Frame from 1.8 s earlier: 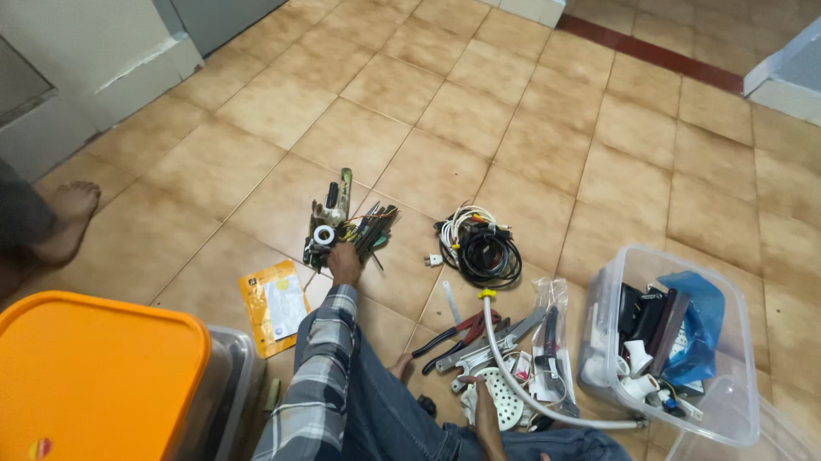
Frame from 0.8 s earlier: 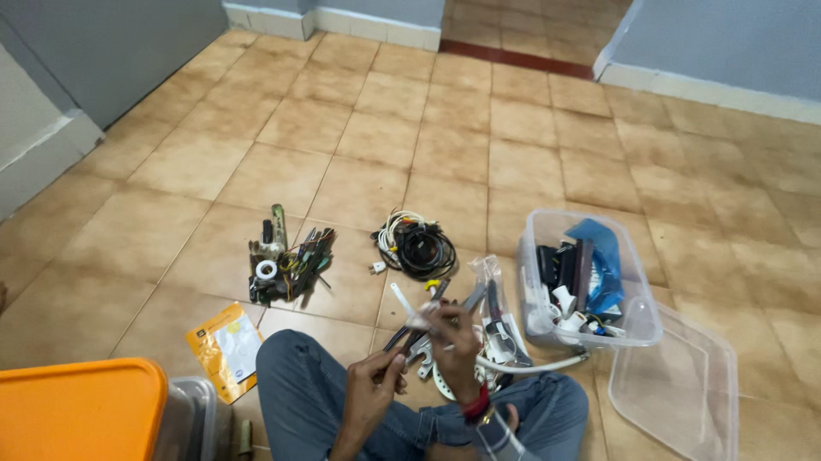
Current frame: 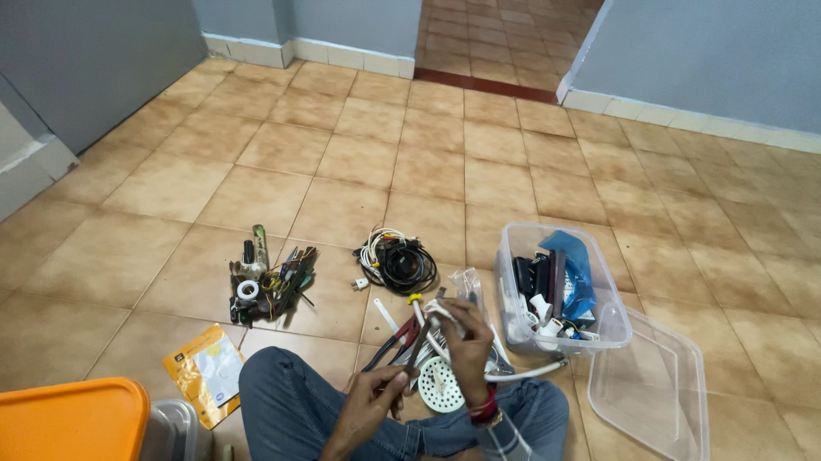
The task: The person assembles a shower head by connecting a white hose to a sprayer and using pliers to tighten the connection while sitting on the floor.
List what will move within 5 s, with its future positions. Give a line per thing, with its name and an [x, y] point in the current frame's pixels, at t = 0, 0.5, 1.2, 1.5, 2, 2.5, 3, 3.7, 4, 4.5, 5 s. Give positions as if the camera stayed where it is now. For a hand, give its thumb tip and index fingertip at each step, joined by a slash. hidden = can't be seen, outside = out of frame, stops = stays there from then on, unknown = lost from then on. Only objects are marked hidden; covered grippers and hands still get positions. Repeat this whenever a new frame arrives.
white wiping cloth: [437, 311] [415, 329] [442, 317] [419, 333] [421, 334] [421, 339] [412, 353] [457, 311] [446, 316] [429, 323] [433, 321]
left hand: [404, 373]/[415, 368] [399, 353]/[402, 352] [410, 361]/[412, 382] [407, 356]/[411, 368] [407, 355]/[411, 369] [410, 358]/[410, 358] [395, 351]/[403, 331] [409, 337]/[404, 339] [414, 345]/[408, 331] [414, 341]/[405, 332] [417, 336]/[407, 328]
right hand: [440, 319]/[440, 302] [416, 334]/[421, 322] [450, 314]/[453, 308] [425, 337]/[427, 335] [422, 344]/[424, 340] [420, 348]/[421, 345] [420, 361]/[416, 347] [456, 327]/[455, 312] [435, 339]/[425, 322] [454, 336]/[440, 321] [460, 329]/[444, 318]

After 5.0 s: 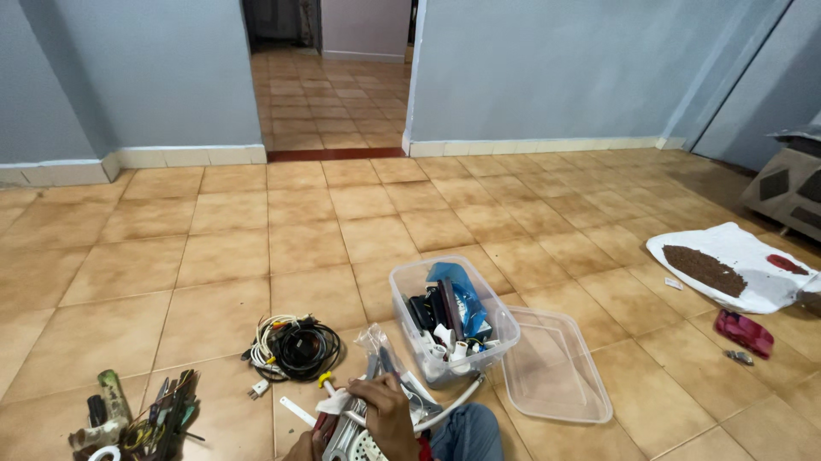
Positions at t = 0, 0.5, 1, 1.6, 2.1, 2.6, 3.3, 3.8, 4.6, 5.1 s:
white wiping cloth: [336, 402] [339, 403] [335, 412] [330, 417] [327, 427] [318, 417] [316, 391] [348, 382] [346, 436] [346, 441]
thin dark metal file: [325, 426] [331, 425] [329, 433] [325, 439] [321, 439] [316, 438] [322, 400] [318, 420] [314, 445] [314, 445]
left hand: [332, 423]/[318, 419] [321, 406]/[321, 422] [328, 408]/[328, 415] [331, 409]/[330, 411] [318, 433]/[320, 442] [308, 439]/outside [309, 413]/[321, 443] [322, 441]/[311, 447] [212, 421]/[208, 415] [170, 426]/[159, 424]
right hand: [367, 397]/[346, 394] [356, 402]/[351, 391] [359, 404]/[347, 402] [347, 420]/[336, 417] [349, 423]/[339, 419] [341, 412]/[327, 402] [325, 407]/[322, 401] [367, 379]/[368, 374] [348, 430]/[349, 420] [343, 437]/[343, 428]

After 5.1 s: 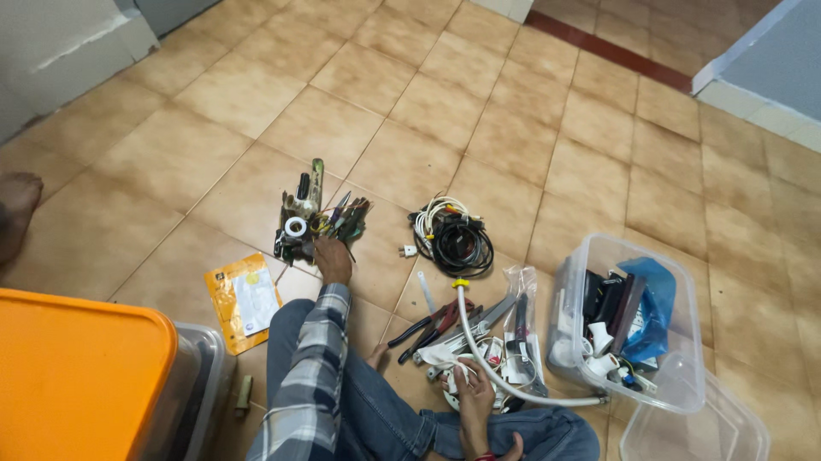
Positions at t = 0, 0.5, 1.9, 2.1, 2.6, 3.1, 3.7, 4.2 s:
white wiping cloth: [457, 373] [444, 364] [449, 374] [426, 374] [427, 378] [415, 386] [394, 391] [398, 383]
long wide dark flat file: [349, 222] [365, 252] [474, 363] [472, 357] [446, 378] [469, 377] [459, 371] [460, 366]
left hand: [337, 247]/[330, 240] [357, 266]/[354, 270] [401, 401]/[424, 398] [395, 398]/[421, 401] [412, 413]/[420, 387] [406, 397]/[418, 402] [376, 381]/[421, 377] [382, 383]/[417, 378]
right hand: [457, 368]/[459, 359] [459, 379]/[470, 366] [437, 390]/[437, 386] [421, 415]/[418, 402] [443, 394]/[442, 379] [433, 409]/[422, 392] [412, 426]/[400, 410] [432, 414]/[414, 402]

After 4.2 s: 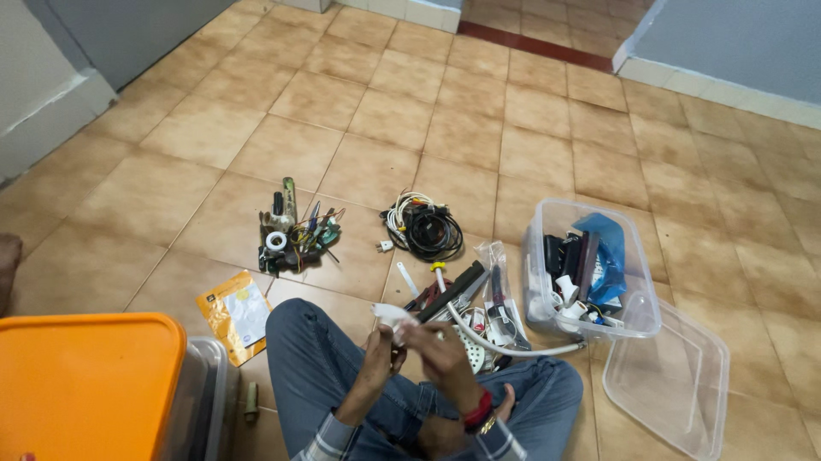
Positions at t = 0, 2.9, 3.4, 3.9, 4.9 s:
white wiping cloth: [394, 319] [489, 273] [497, 248] [484, 252] [483, 301]
long wide dark flat file: [443, 298] hidden [458, 277] [459, 279] [432, 287]
right hand: [426, 341]/[409, 329] [492, 290]/[484, 274] [498, 273]/[491, 257] [486, 287]/[489, 267] [498, 299]/[499, 294]

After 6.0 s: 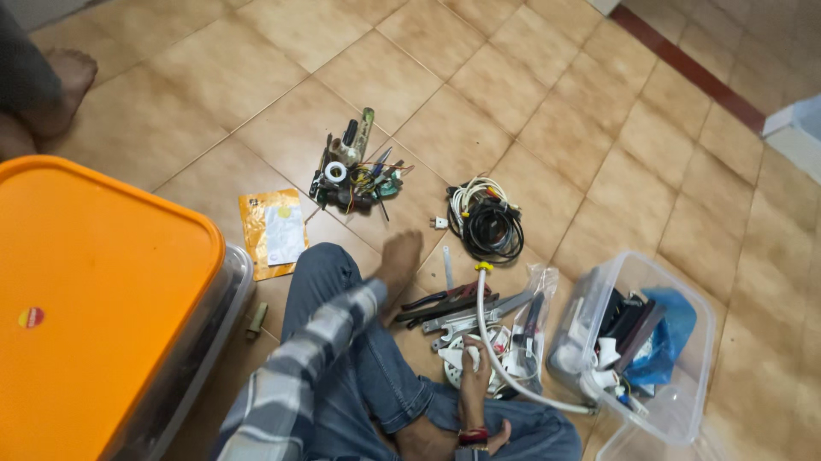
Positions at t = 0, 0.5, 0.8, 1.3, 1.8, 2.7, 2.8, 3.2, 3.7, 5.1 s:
white wiping cloth: [470, 351] [466, 356] [479, 342] [464, 347] [487, 354] [469, 349] [469, 360] [472, 373] [466, 363] [483, 373]
small dark file with pointed tang: hidden [381, 195] [436, 254] [470, 346] [461, 359] [465, 366] [455, 379] [461, 362] [454, 361] [463, 373]
left hand: [420, 249]/[417, 244] [393, 198]/[389, 205] [416, 267]/[418, 276] [450, 358]/[449, 364] [452, 367]/[450, 385] [457, 367]/[457, 373] [452, 355]/[454, 347] [454, 367]/[462, 355] [453, 364]/[440, 356] [471, 379]/[458, 366]
right hand: [466, 349]/[468, 342] [475, 348]/[468, 344] [479, 346]/[483, 332] [466, 353]/[473, 342] [482, 360]/[491, 352] [473, 362]/[476, 362] [468, 370]/[475, 366] [467, 383]/[474, 370] [487, 383]/[485, 362] [490, 393]/[487, 372]

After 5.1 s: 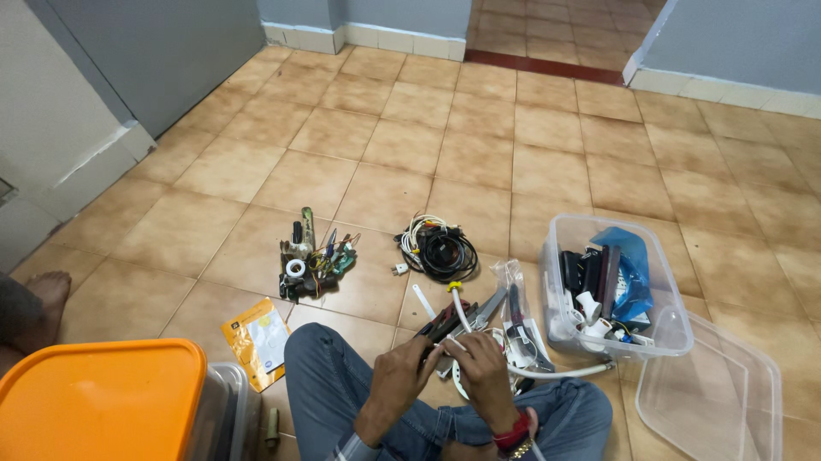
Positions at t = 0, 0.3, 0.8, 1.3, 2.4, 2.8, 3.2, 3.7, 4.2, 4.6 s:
white wiping cloth: [453, 344] [452, 346] [466, 321] [443, 325] [491, 338] [488, 344] [467, 333] [458, 338] [455, 345] [435, 319]
small dark file with pointed tang: [432, 348] [432, 350] [440, 342] [439, 342] [438, 324] [440, 318] hidden hidden hidden hidden
flat rusty blade with pale green end: hidden hidden hidden hidden hidden hidden hidden [343, 240] [350, 234] [410, 289]
left hand: [439, 350]/[427, 347] [431, 348]/[421, 349] [433, 344]/[429, 346] [435, 348]/[439, 365] [438, 345]/[427, 335] [431, 336]/[428, 323] [341, 263]/[337, 258] [334, 246]/[333, 245] [347, 240]/[340, 237] [392, 307]/[399, 307]
right hand: [467, 359]/[453, 341] [471, 356]/[457, 337] [469, 348]/[462, 328] [457, 340]/[457, 330] [506, 336]/[502, 330] [491, 336]/[492, 331] [462, 328]/[459, 324] [461, 326]/[449, 335] [461, 330]/[446, 333] [440, 328]/[443, 314]

